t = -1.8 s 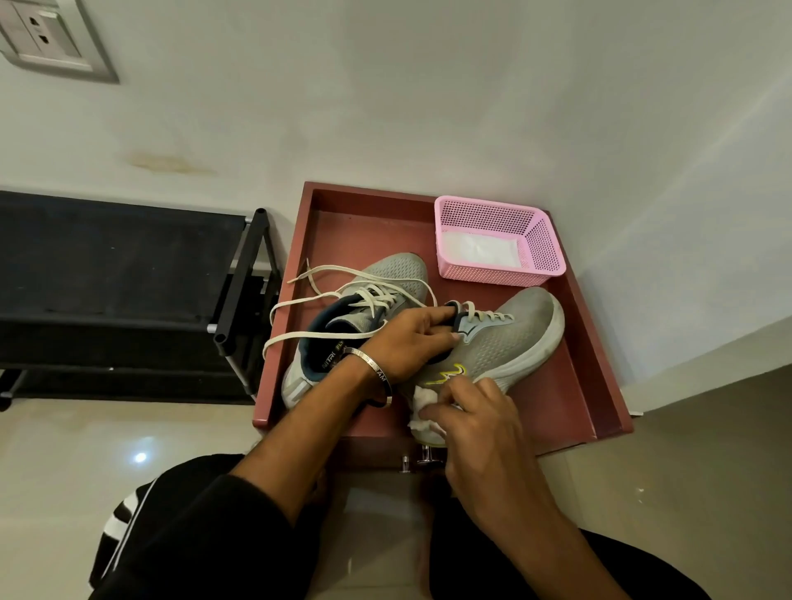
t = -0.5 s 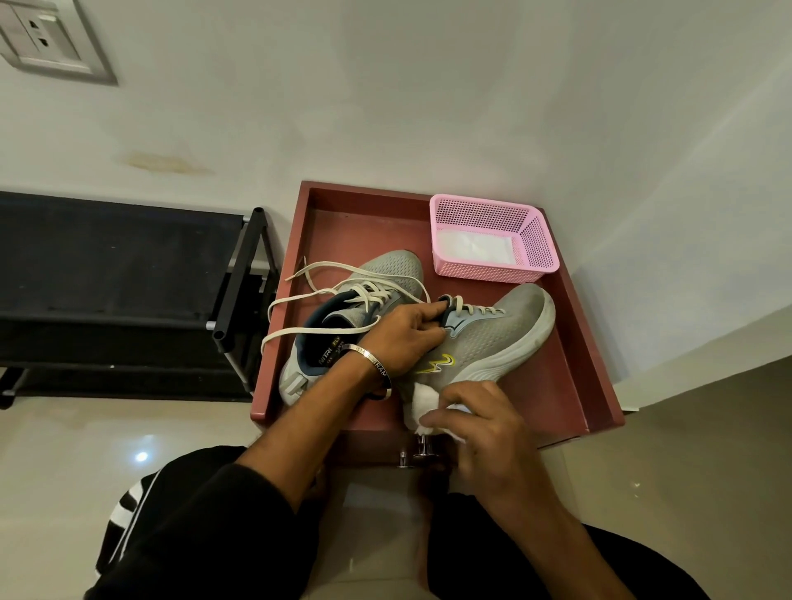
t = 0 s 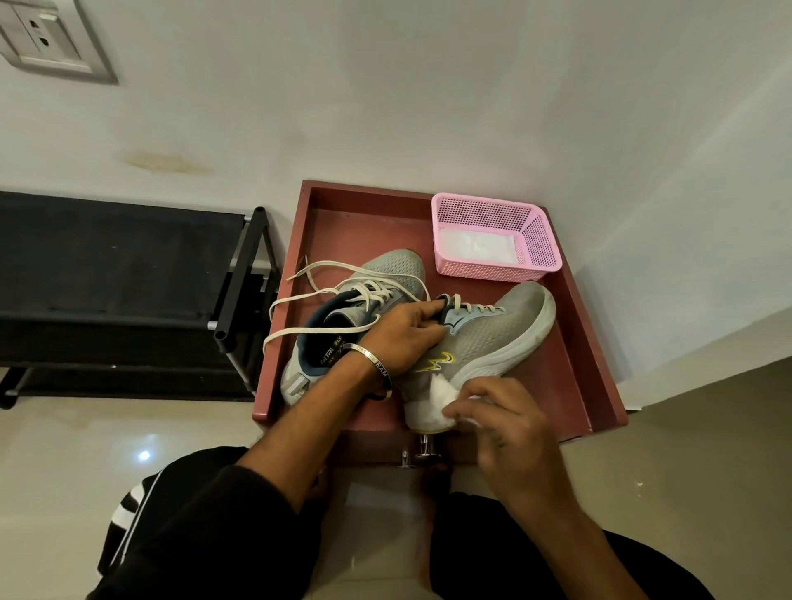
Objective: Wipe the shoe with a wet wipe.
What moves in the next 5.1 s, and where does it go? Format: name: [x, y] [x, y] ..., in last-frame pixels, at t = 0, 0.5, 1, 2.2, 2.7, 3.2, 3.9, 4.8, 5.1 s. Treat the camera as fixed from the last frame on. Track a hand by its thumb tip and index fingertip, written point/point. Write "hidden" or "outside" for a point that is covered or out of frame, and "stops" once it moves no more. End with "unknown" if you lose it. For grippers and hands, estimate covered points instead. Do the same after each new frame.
grey sneaker with white laces: [478, 346] [471, 347] [469, 349] [474, 362] [477, 367] [479, 371] [475, 376] stops
crumpled white wet wipe: [445, 395] [483, 371] [488, 349] [537, 326] [511, 327] [505, 333] [532, 333] [543, 345] [513, 355]
left hand: [452, 332]/[472, 313] [449, 328]/[470, 312] [465, 326]/[457, 331] [465, 340]/[456, 336] [461, 337]/[458, 343] [477, 342]/[474, 345] [459, 365]/[473, 349] [455, 367]/[472, 351] [453, 366]/[467, 350]
right hand: [478, 405]/[451, 407] [502, 387]/[482, 376] [501, 362]/[493, 344] [537, 338]/[533, 319] [524, 339]/[514, 322] [505, 341]/[497, 326] [538, 343]/[531, 325] [538, 356]/[538, 338] [514, 365]/[512, 346]

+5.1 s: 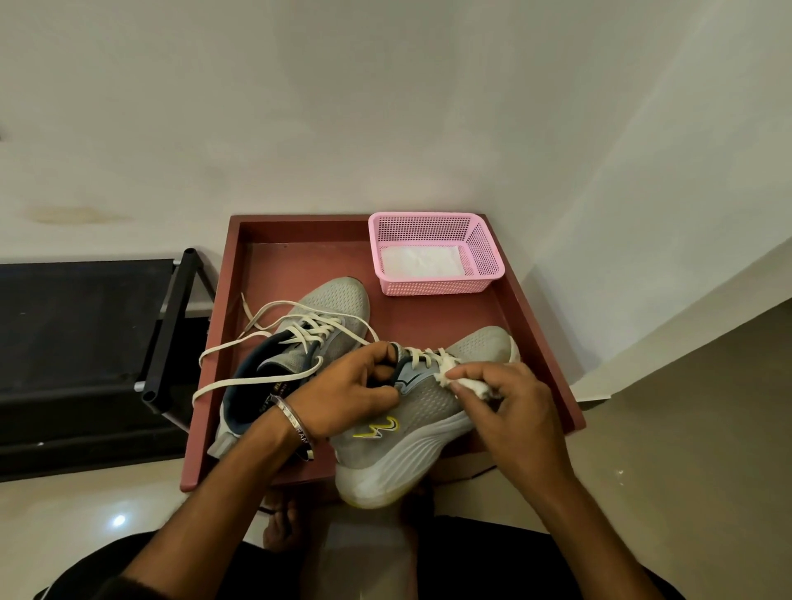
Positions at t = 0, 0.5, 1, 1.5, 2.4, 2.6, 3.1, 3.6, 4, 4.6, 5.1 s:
grey sneaker with white laces: [423, 408] [422, 407] [425, 406] [424, 405] [439, 415] [441, 409] [437, 405] [445, 411] [448, 412] [448, 406] [445, 418]
crumpled white wet wipe: [458, 376] [490, 362] [517, 345] [517, 350] [520, 360] [514, 350] [499, 335] [519, 333] [520, 333] [524, 333] [492, 342]
left hand: [396, 398]/[412, 377] [395, 395]/[410, 373] [393, 393]/[410, 372] [409, 369]/[407, 369] [419, 338]/[457, 371] [414, 342]/[456, 363] [396, 331]/[455, 354] [405, 337]/[460, 362] [409, 337]/[464, 362] [430, 344]/[467, 359] [431, 355]/[476, 369]
right hand: [460, 386]/[456, 367] [488, 372]/[483, 355] [517, 359]/[513, 342] [514, 358]/[516, 347] [516, 368]/[519, 357] [508, 357]/[509, 336] [501, 346]/[498, 327] [511, 343]/[514, 326] [514, 342]/[515, 326] [516, 339]/[520, 321] [491, 350]/[489, 331]

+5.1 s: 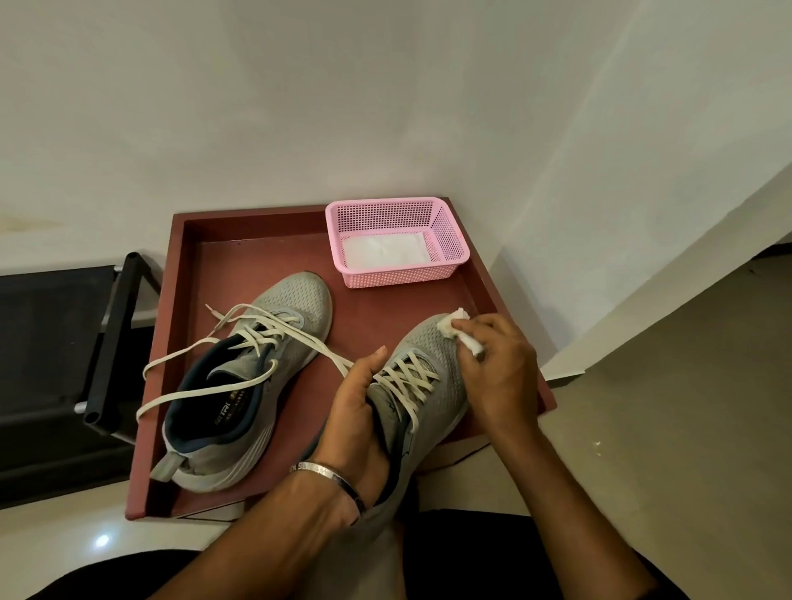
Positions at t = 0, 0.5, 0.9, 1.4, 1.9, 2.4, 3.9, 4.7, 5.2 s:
crumpled white wet wipe: [458, 329] [450, 337] [434, 356] [453, 347] [421, 349] [434, 361] [446, 342] [420, 342] [455, 330]
left hand: [390, 349]/[440, 359] [387, 347]/[438, 360] [387, 345]/[438, 364] [378, 339]/[431, 362] [377, 340]/[433, 362] [364, 334]/[425, 358] [400, 347]/[445, 358] stops
right hand: [457, 337]/[454, 318] [443, 352]/[437, 334] [448, 359]/[440, 342] [452, 356]/[449, 338] [434, 347]/[424, 334] [436, 366]/[428, 350] [443, 352]/[431, 332] [436, 338]/[430, 321] [454, 335]/[450, 318]

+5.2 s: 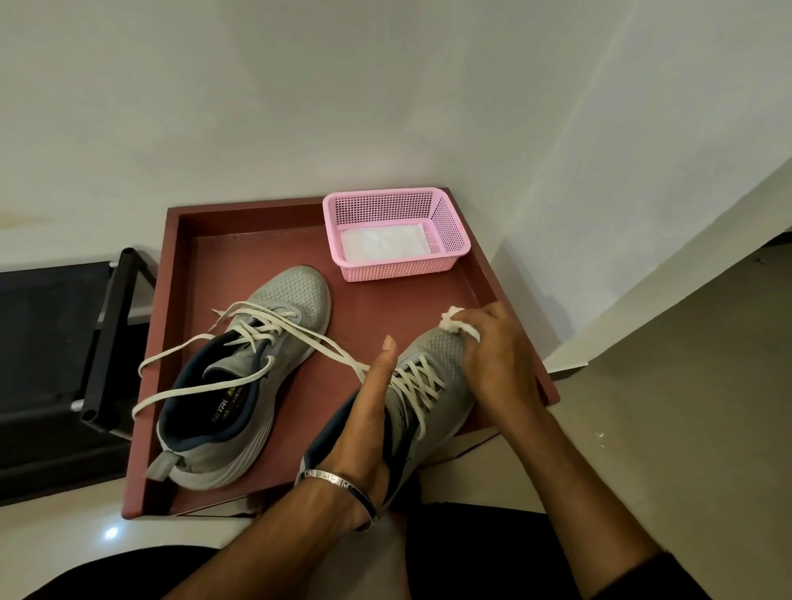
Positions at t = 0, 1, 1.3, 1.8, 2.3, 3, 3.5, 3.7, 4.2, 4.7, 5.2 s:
grey sneaker with white laces: [401, 416] [373, 391] [369, 387] [367, 390] [363, 390] [389, 404] [378, 408] [382, 409] [399, 419] stops
crumpled white wet wipe: [455, 323] [411, 357] [389, 394] [401, 383] [427, 348] [430, 352] [424, 350] [425, 350] [410, 342] [447, 319] [475, 353]
left hand: [396, 339]/[447, 357] [319, 297]/[407, 325] [316, 295]/[397, 322] [307, 296]/[395, 321] [325, 293]/[402, 326] [387, 312]/[399, 369] [369, 320]/[337, 346] [368, 298]/[368, 311] [380, 188]/[399, 171] [357, 233]/[347, 226] [421, 394]/[434, 373]
right hand: [454, 328]/[450, 311] [408, 370]/[397, 352] [392, 398]/[380, 383] [390, 400]/[385, 390] [422, 357]/[418, 342] [419, 352]/[422, 349] [420, 353]/[417, 345] [421, 354]/[419, 349] [402, 344]/[391, 333] [443, 311]/[417, 287] [469, 340]/[455, 334]

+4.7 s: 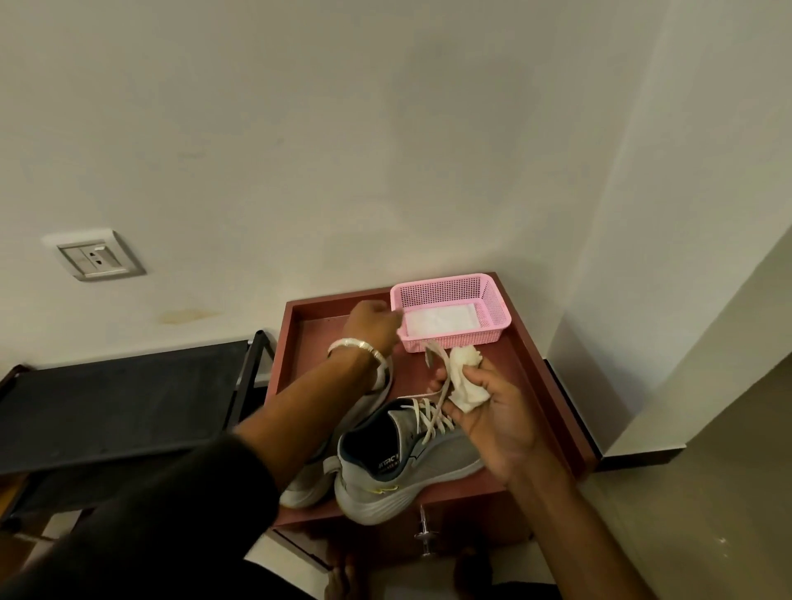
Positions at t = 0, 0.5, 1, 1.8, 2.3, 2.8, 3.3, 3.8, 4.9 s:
grey sneaker with white laces: [421, 450] [421, 450] [419, 446] [411, 455] [415, 453] [419, 448] [419, 452] [414, 456] [417, 409]
crumpled white wet wipe: [467, 377] [498, 409] [454, 427] [459, 441] [446, 392] [443, 407] [438, 408] [438, 407] [473, 384]
left hand: [399, 316]/[394, 311] [449, 439]/[463, 423] [442, 499]/[448, 491] [454, 572]/[470, 561] [402, 421]/[398, 437] [391, 423]/[374, 408] [414, 424]/[408, 431] [395, 411]/[407, 420] [414, 403]/[448, 404]
right hand: [461, 371]/[444, 353] [493, 397]/[480, 392] [455, 433]/[449, 428] [459, 435]/[451, 429] [446, 395]/[446, 384] [441, 409]/[440, 404] [436, 410]/[436, 406] [438, 410]/[438, 403] [467, 390]/[469, 378]

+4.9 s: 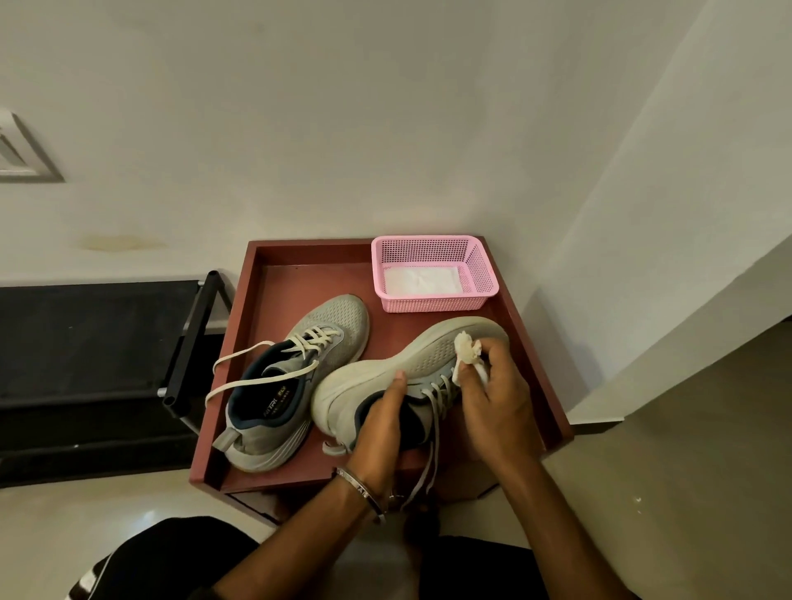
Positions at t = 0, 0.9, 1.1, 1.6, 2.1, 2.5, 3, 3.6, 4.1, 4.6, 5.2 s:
crumpled white wet wipe: [468, 354] [447, 372] [478, 363] [415, 382] [448, 371] [478, 361] [435, 368] [435, 371] [443, 361] [471, 335] [511, 338]
left hand: [404, 369]/[437, 373] [433, 407]/[411, 432] [435, 402]/[418, 425] [416, 388]/[440, 394] [410, 383]/[440, 384] [400, 380]/[435, 374] [403, 377]/[433, 374] [401, 380]/[434, 379] [418, 382]/[431, 387] [419, 390]/[432, 392] [419, 399]/[440, 402]
right hand: [461, 359]/[463, 347] [470, 384]/[451, 370] [475, 378]/[460, 360] [443, 389]/[418, 382] [464, 379]/[444, 369] [488, 376]/[471, 356] [452, 377]/[434, 360] [459, 376]/[435, 365] [462, 366]/[443, 349] [475, 343]/[470, 328] [517, 342]/[516, 330]

